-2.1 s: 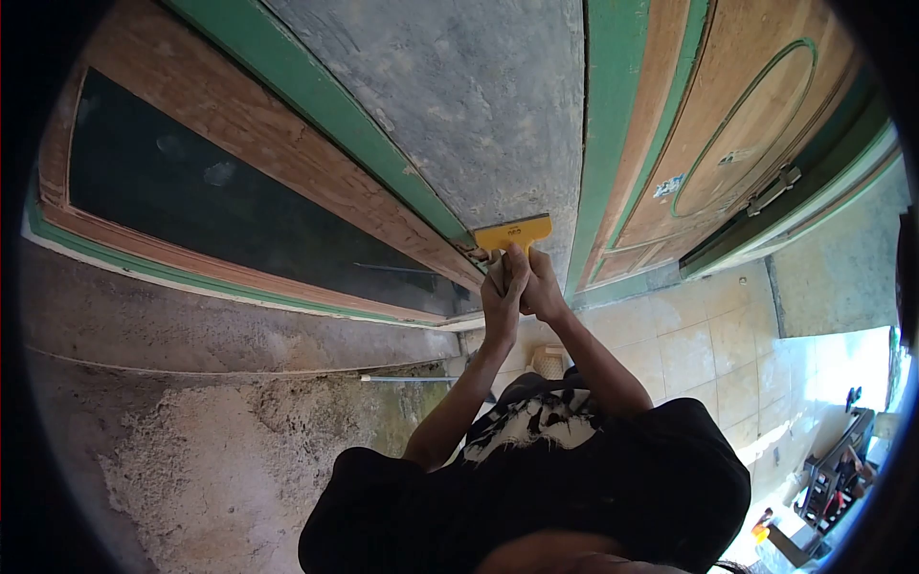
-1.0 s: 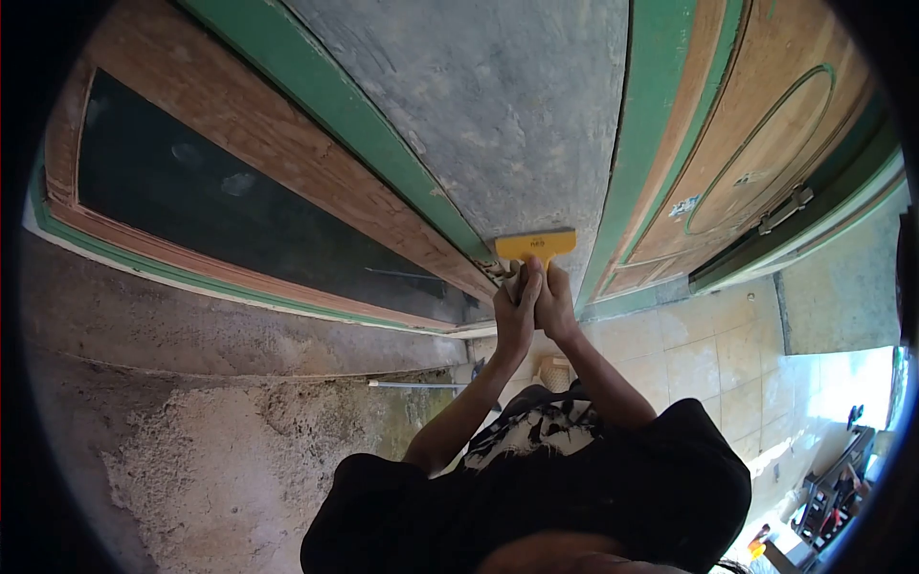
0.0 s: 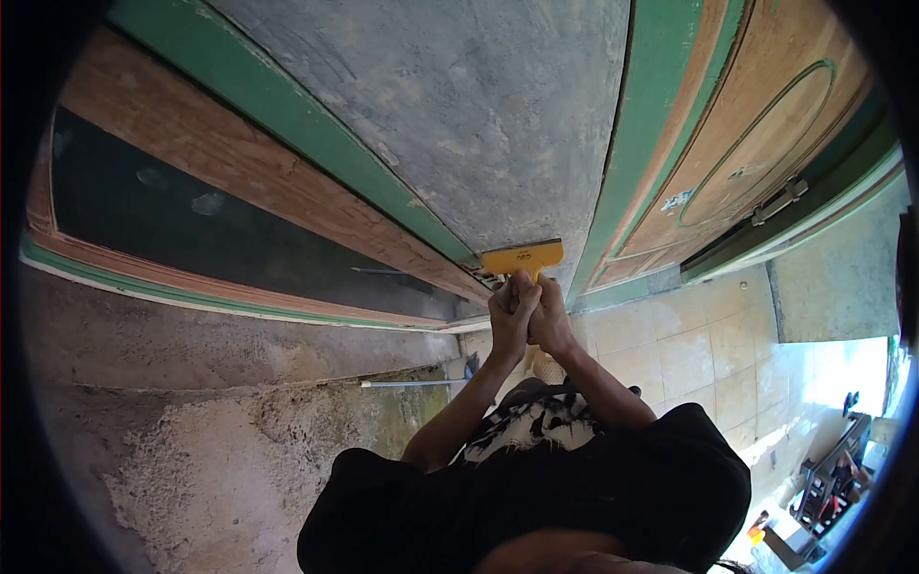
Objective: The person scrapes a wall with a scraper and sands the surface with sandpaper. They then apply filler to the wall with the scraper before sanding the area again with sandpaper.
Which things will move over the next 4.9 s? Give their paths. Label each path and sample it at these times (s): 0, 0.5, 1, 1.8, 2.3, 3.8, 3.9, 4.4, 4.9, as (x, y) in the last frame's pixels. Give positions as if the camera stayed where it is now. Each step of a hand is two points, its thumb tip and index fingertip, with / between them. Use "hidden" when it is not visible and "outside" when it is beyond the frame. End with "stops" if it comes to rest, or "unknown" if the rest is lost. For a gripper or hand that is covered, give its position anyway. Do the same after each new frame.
left hand: (534, 288)/(530, 277) (521, 271)/(527, 275) (533, 293)/(534, 287) (526, 288)/(529, 286) (524, 287)/(526, 285) (534, 290)/(537, 290) stops
right hand: (519, 273)/(513, 292) (512, 261)/(505, 272) (522, 281)/(514, 293) (520, 275)/(511, 289) (517, 273)/(512, 293) (525, 273)/(517, 292) (527, 273)/(518, 292) stops

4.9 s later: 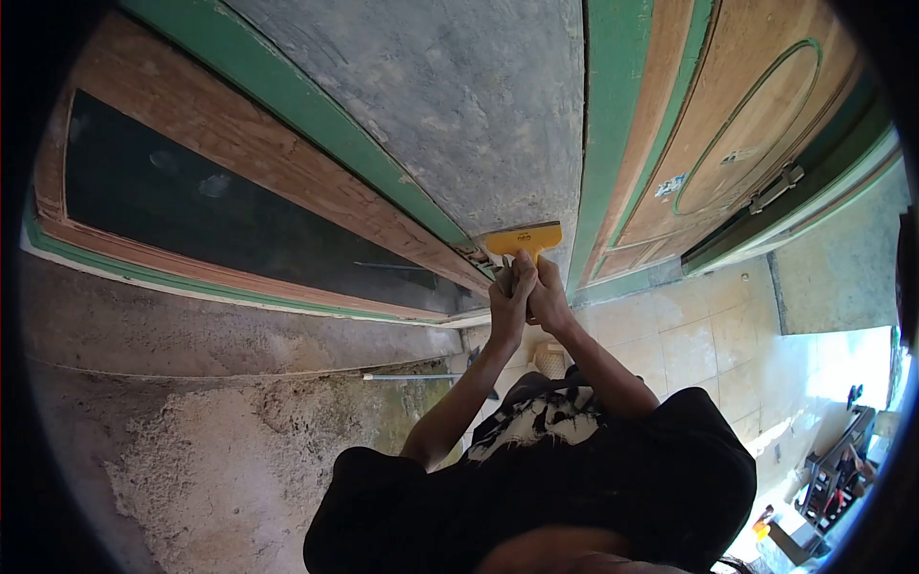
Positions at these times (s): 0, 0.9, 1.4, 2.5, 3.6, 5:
yellow scraper: (524, 243) (505, 240) (526, 258) (525, 243) (522, 247) (543, 227)
piece of sandpaper: (505, 278) (487, 269) (508, 285) (504, 272) (503, 280) (504, 264)
left hand: (530, 266)/(528, 269) (498, 256)/(507, 258) (525, 278)/(527, 275) (528, 268)/(524, 263) (523, 269)/(522, 268) (530, 285)/(533, 261)
right hand: (524, 251)/(517, 275) (497, 251)/(495, 262) (523, 267)/(514, 283) (522, 254)/(512, 269) (520, 255)/(516, 278) (539, 232)/(528, 253)

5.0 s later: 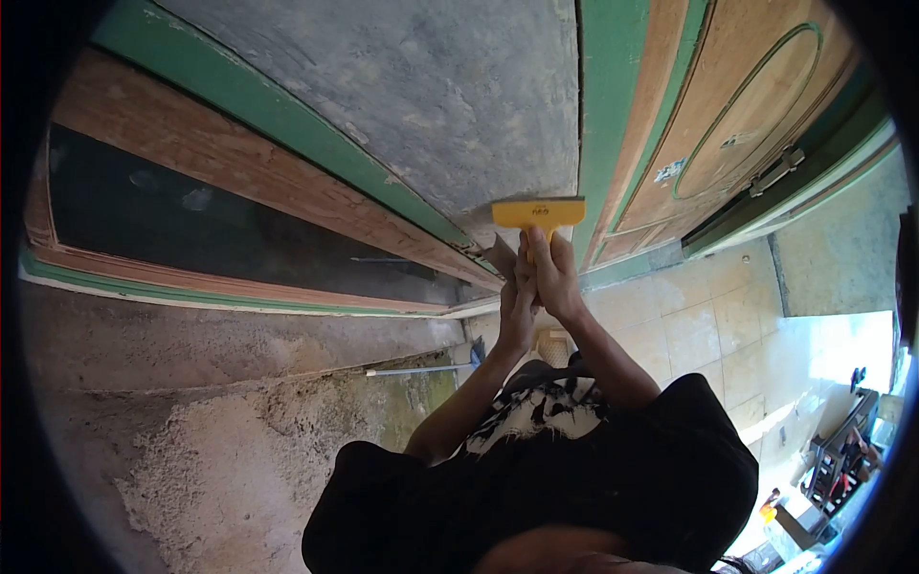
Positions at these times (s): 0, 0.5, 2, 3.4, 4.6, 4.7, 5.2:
yellow scraper: (540, 220) (515, 245) (513, 245) (520, 242) stops
piece of sandpaper: (501, 258) (499, 278) (500, 278) (509, 269) stops
left hand: (528, 279)/(531, 254) (517, 286)/(511, 263) (532, 278)/(517, 269) (532, 262)/(525, 264) (533, 269)/(528, 256) stops
right hand: (536, 226)/(525, 248) (514, 256)/(512, 277) (511, 252)/(506, 275) (516, 252)/(517, 273) (514, 254)/(513, 271) stops

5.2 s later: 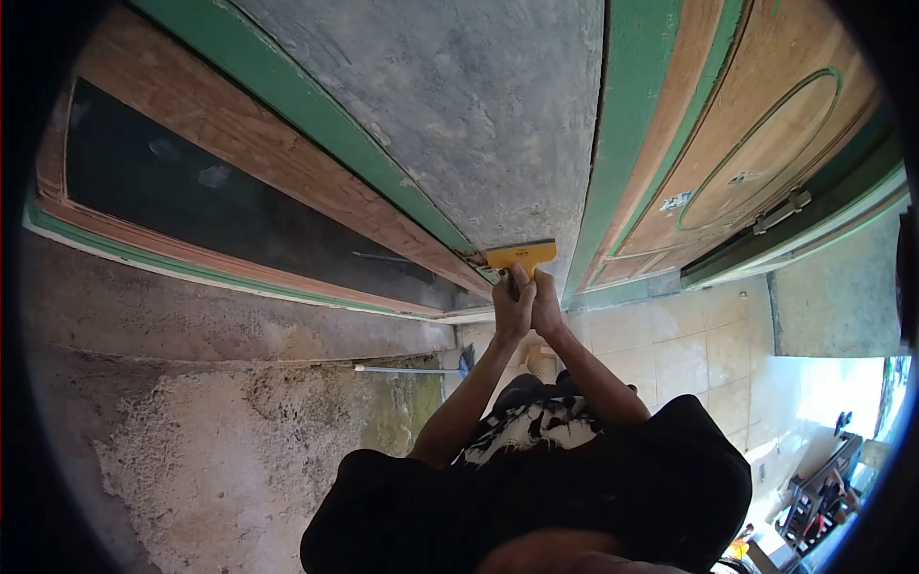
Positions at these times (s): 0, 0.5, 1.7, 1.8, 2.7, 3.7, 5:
yellow scraper: (523, 257) (511, 247) (519, 260) (520, 255) (518, 260) (528, 262) (589, 305)
piece of sandpaper: (511, 284) (496, 275) (509, 286) (509, 283) (508, 286) hidden (474, 316)
left hand: (529, 283)/(525, 268) (521, 275)/(520, 264) (526, 284)/(523, 275) (526, 281)/(524, 273) (524, 284)/(523, 276) (518, 279)/(528, 281) (475, 312)/(474, 306)
right hand: (513, 267)/(510, 281) (504, 261)/(503, 272) (510, 269)/(506, 284) (509, 266)/(505, 281) (508, 268)/(503, 284) (522, 271)/(518, 289) (567, 326)/(567, 325)

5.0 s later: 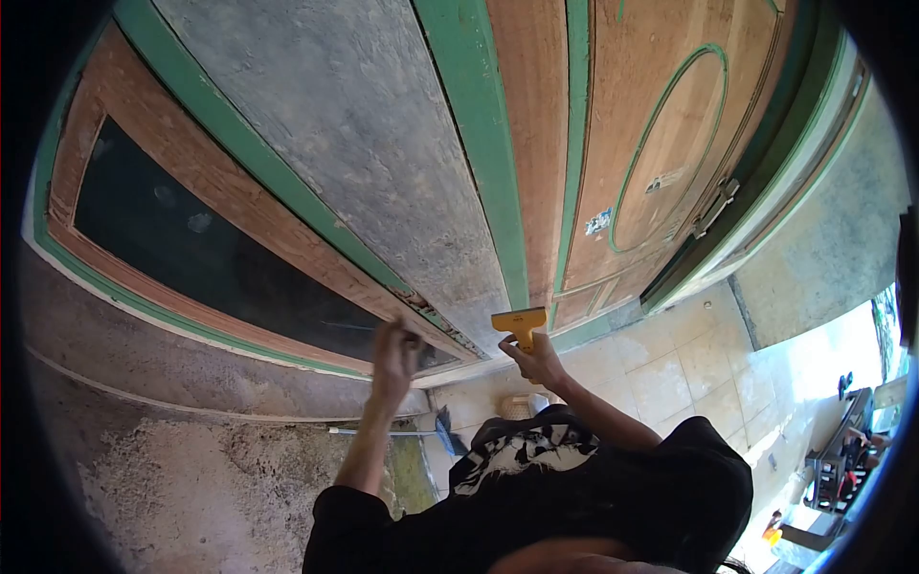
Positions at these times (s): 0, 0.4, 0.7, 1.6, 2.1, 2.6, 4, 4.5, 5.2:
yellow scraper: (521, 324) (530, 333) (535, 322) (537, 311) (529, 319) (534, 318) (470, 319) (445, 339) (373, 275)
piece of sandpaper: (412, 342) (421, 300) (429, 294) (422, 280) (393, 261) (373, 231) (473, 352) (476, 362) (416, 303)
left hand: (414, 338)/(411, 332) (412, 309)/(415, 298) (425, 301)/(432, 294) (417, 289)/(424, 276) (393, 272)/(395, 261) (379, 253)/(379, 237) (491, 354)/(484, 336) (474, 368)/(466, 352) (409, 317)/(398, 294)
right hand: (502, 345)/(505, 346) (514, 350)/(516, 353) (517, 336)/(518, 343) (522, 324)/(522, 332) (516, 333)/(518, 342) (522, 333)/(523, 340) (479, 341)/(476, 331) (480, 360)/(479, 344) (425, 291)/(426, 282)

